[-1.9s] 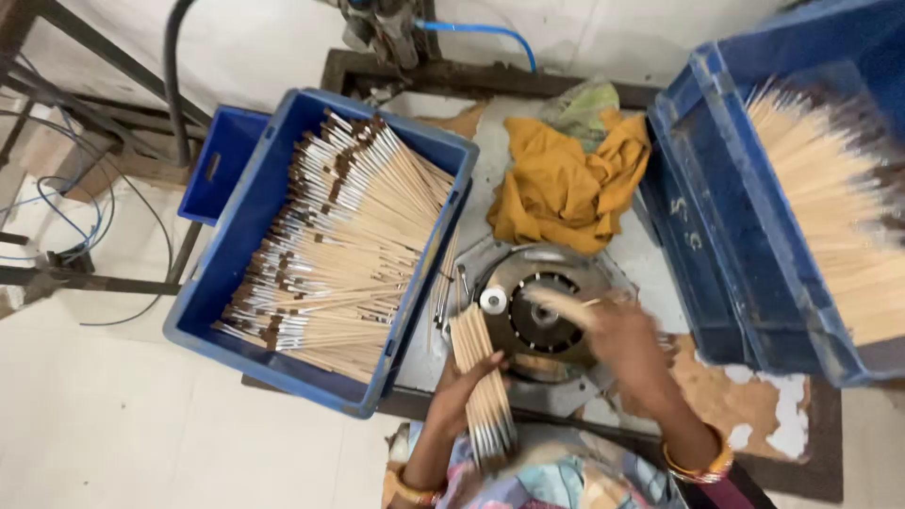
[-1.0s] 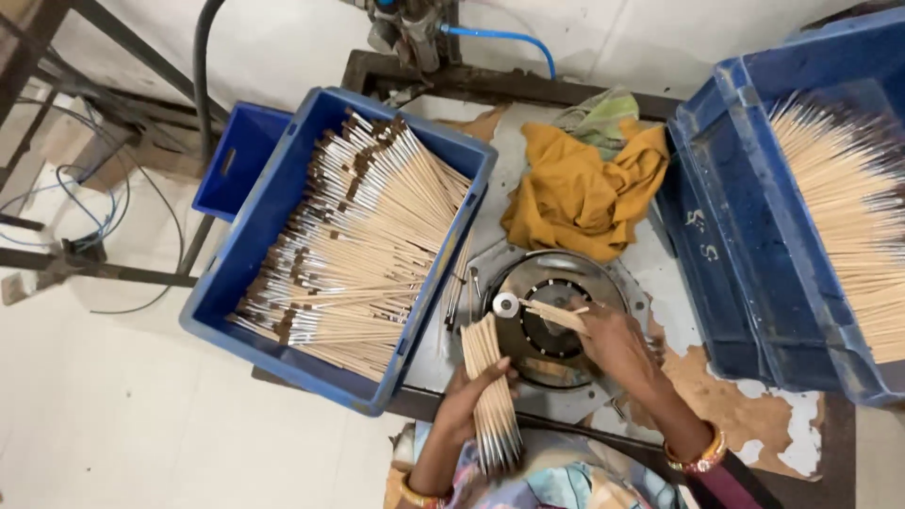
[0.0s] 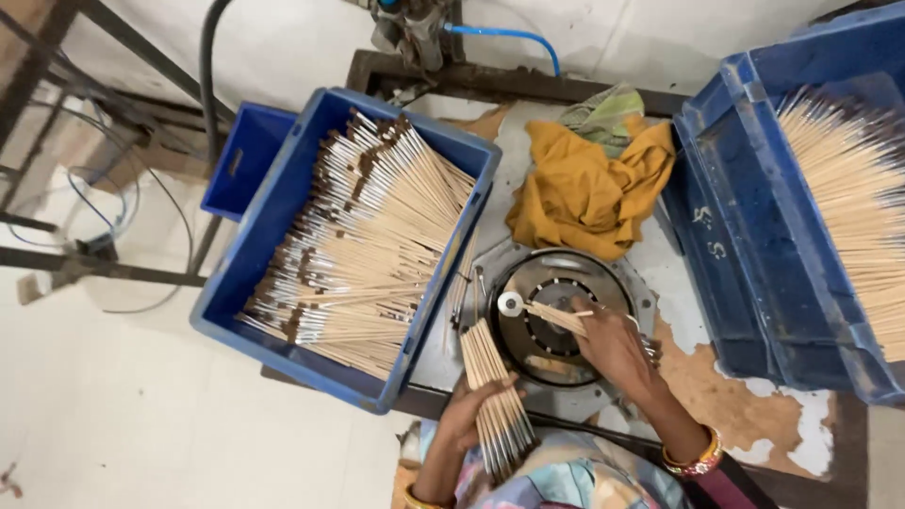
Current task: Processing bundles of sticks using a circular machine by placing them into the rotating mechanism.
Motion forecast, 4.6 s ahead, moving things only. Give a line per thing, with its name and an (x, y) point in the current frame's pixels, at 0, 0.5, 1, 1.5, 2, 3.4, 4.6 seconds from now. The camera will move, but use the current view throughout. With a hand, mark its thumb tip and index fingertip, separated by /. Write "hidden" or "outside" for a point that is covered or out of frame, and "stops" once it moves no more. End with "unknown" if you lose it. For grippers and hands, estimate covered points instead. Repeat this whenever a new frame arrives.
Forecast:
small bunch of wooden paintbrushes: (584, 327) (613, 353) (592, 336) (591, 331) (594, 343) (881, 284) hidden
left hand: (504, 381)/(503, 369) (518, 374)/(516, 363) (515, 390)/(511, 368) (509, 372)/(507, 366) (527, 386)/(525, 372) unknown
right hand: (581, 334)/(575, 303) (574, 353)/(576, 330) (574, 336)/(573, 313) (590, 334)/(580, 301) (566, 344)/(568, 344) (885, 272)/(871, 263) (576, 329)/(572, 323)

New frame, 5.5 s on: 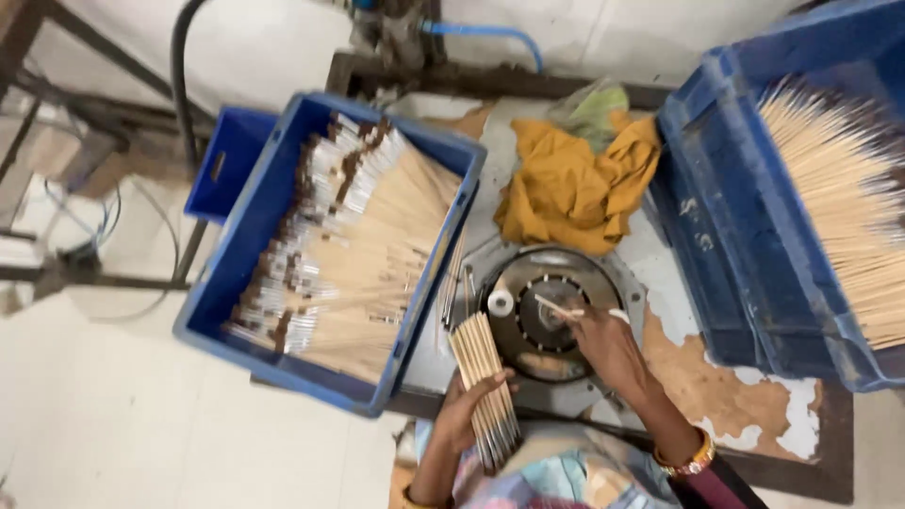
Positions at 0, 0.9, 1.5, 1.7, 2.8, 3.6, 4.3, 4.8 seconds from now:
large bundle of wooden paintbrushes: (485, 390) (485, 409) (487, 402) (484, 404) (491, 396) (488, 400) (482, 410) (479, 400)
small bunch of wooden paintbrushes: (577, 318) (574, 337) (581, 332) (577, 333) (556, 376) (552, 381) (578, 342) (578, 330)
left hand: (496, 380)/(496, 368) (495, 385)/(495, 371) (500, 376)/(492, 365) (491, 382)/(491, 372) (513, 400)/(503, 380) (512, 404)/(507, 386) (499, 397)/(483, 377) (491, 379)/(488, 369)
right hand: (575, 331)/(567, 311) (573, 328)/(565, 318) (581, 335)/(576, 309) (575, 333)/(565, 316) (553, 379)/(536, 350) (538, 376)/(541, 355) (556, 344)/(547, 321) (580, 336)/(574, 303)

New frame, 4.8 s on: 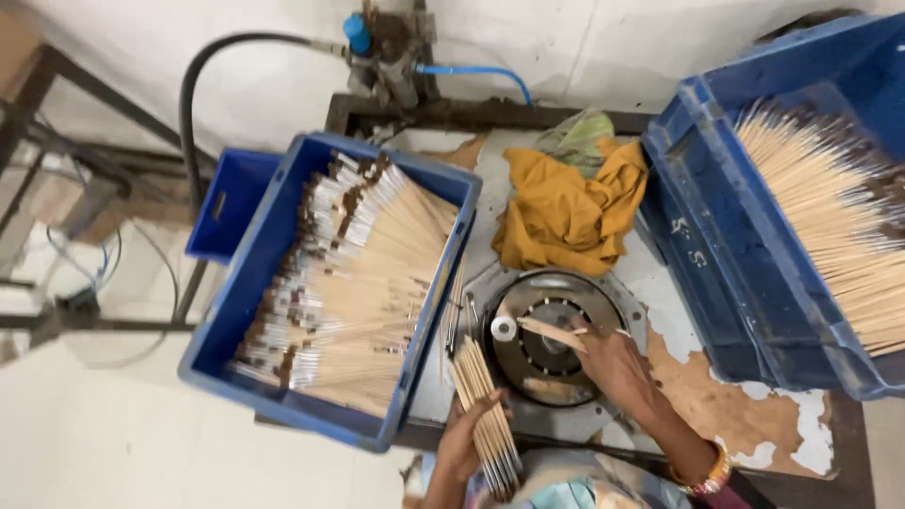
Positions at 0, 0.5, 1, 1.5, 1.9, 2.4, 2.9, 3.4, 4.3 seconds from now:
large bundle of wooden paintbrushes: (485, 417) (502, 413) (486, 421) (491, 414) (485, 427) (488, 423) (504, 416) (488, 429) (485, 417)
small bunch of wooden paintbrushes: (580, 342) (571, 388) (572, 343) (582, 343) (581, 349) (579, 348) (569, 390) (577, 350) (579, 345)
left hand: (495, 395)/(493, 385) (525, 414)/(514, 388) (498, 408)/(491, 395) (508, 399)/(504, 391) (502, 412)/(493, 400) (503, 398)/(495, 388) (526, 416)/(519, 398) (500, 410)/(497, 402) (502, 407)/(497, 396)
right hand: (582, 348)/(574, 315) (557, 393)/(554, 381) (573, 352)/(565, 324) (595, 346)/(587, 333) (567, 356)/(560, 328) (587, 353)/(574, 322) (556, 399)/(550, 386) (575, 354)/(569, 331) (569, 352)/(566, 327)

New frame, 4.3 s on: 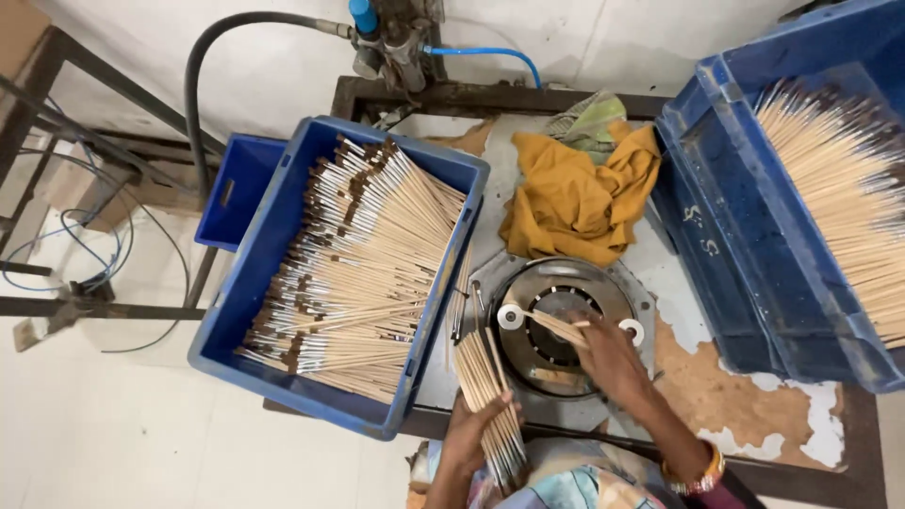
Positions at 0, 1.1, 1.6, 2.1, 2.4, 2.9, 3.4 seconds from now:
small bunch of wooden paintbrushes: (584, 339) (577, 383) (582, 338) (582, 348) (576, 333) (586, 343) (593, 345)
left hand: (506, 400)/(502, 389) (527, 403)/(523, 391) (508, 403)/(501, 393) (506, 388)/(503, 383) (504, 398)/(502, 388) (507, 382)/(507, 378) (520, 397)/(512, 379)
right hand: (574, 346)/(571, 321) (565, 382)/(566, 365) (573, 346)/(567, 330) (593, 350)/(577, 319) (574, 348)/(573, 332) (596, 349)/(584, 323) (569, 355)/(574, 351)

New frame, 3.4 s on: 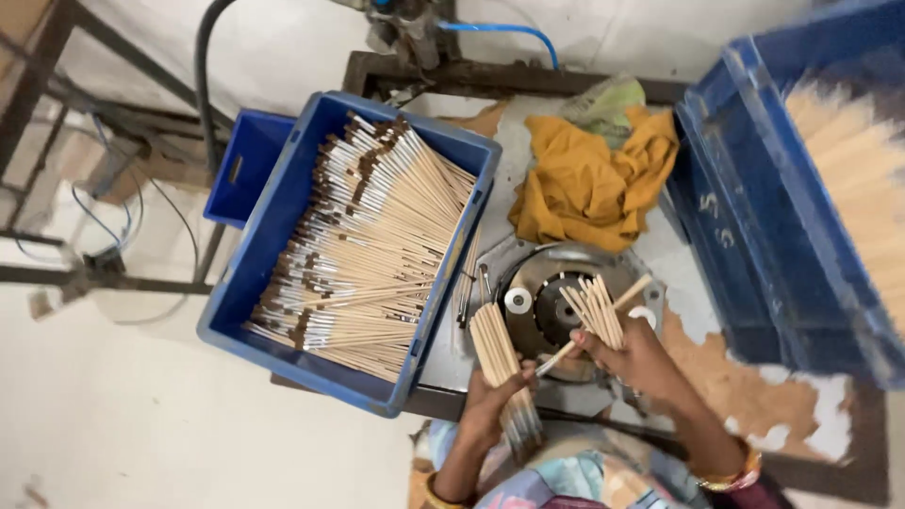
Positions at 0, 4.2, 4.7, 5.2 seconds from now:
left hand: (529, 380)/(521, 362) (358, 289)/(355, 272) unknown
right hand: (580, 338)/(585, 335) (711, 377)/(708, 343) (590, 364)/(581, 330) (603, 390)/(596, 360)

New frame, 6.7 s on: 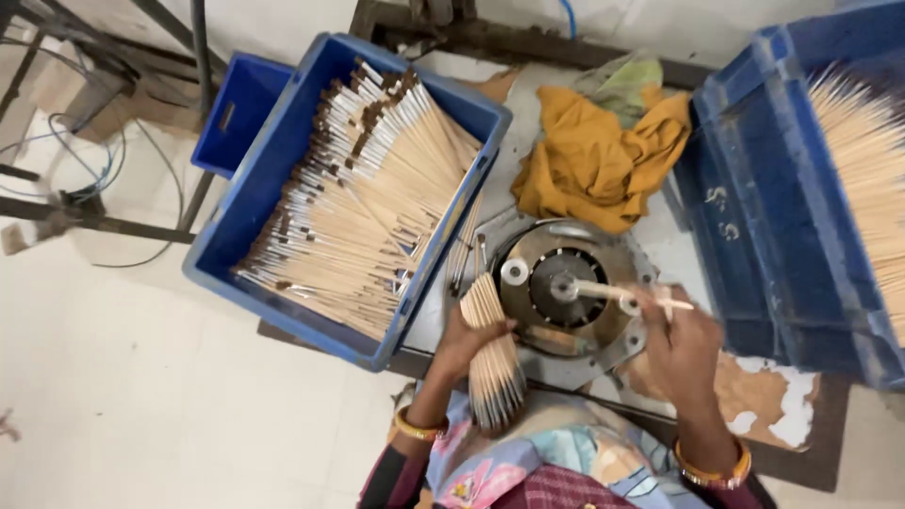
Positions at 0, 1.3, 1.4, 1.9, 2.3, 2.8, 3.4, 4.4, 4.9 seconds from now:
large bundle of wooden paintbrushes: (491, 351) (496, 369) (502, 361) (489, 376) (496, 368) (486, 378) (479, 377) (492, 371) (497, 375)
small bunch of wooden paintbrushes: (629, 296) (606, 309) (569, 333) (583, 304) (597, 328) (591, 309) (586, 297) (589, 305) (586, 307)
left hand: (514, 335)/(508, 318) (518, 345)/(509, 317) (532, 353)/(523, 318) (502, 350)/(489, 324) (526, 353)/(524, 322) (497, 353)/(491, 331) (485, 346)/(481, 331) (505, 347)/(495, 324) (515, 350)/(505, 325)
right hand: (608, 314)/(595, 296) (575, 312)/(563, 299) (558, 327)/(552, 312) (584, 304)/(580, 286) (587, 332)/(570, 314) (573, 312)/(565, 293) (586, 301)/(584, 283) (576, 313)/(572, 290) (594, 310)/(591, 294)

